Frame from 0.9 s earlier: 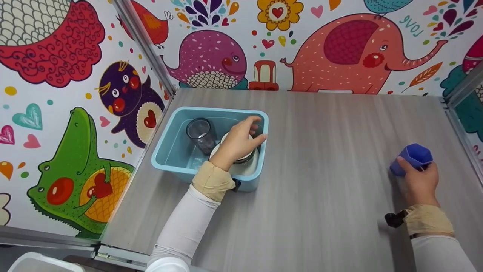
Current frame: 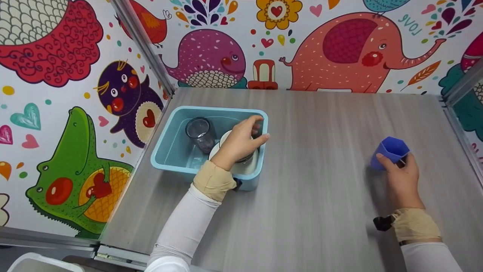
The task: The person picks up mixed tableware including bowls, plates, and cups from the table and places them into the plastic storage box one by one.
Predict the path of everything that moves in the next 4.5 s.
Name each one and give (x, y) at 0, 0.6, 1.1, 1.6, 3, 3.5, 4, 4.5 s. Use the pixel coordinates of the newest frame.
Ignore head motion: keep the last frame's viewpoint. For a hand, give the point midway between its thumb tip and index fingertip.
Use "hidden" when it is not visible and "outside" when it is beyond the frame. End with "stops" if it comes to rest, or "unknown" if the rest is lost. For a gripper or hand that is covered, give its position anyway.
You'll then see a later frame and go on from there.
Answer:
blue hexagonal plastic cup: (389, 153) (375, 151) (358, 151) (343, 151) (317, 153) (312, 153) (310, 151) (300, 142)
left hand: (266, 131) (273, 133) (281, 137) (293, 143) (315, 154) (316, 155) (313, 152) (303, 141)
right hand: (389, 154) (375, 152) (359, 152) (342, 153) (313, 159) (308, 159) (305, 158) (297, 160)

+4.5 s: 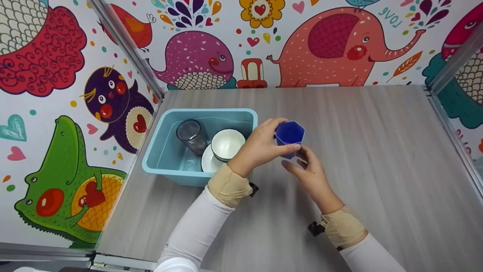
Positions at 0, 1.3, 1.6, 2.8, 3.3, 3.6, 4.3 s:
blue hexagonal plastic cup: (289, 138) (222, 121) (209, 120) (184, 120) (187, 122) stops
left hand: (293, 137) (223, 118) (210, 117) (182, 115) (185, 118) (187, 123) (187, 127)
right hand: (288, 156) (255, 161) (249, 162) stops

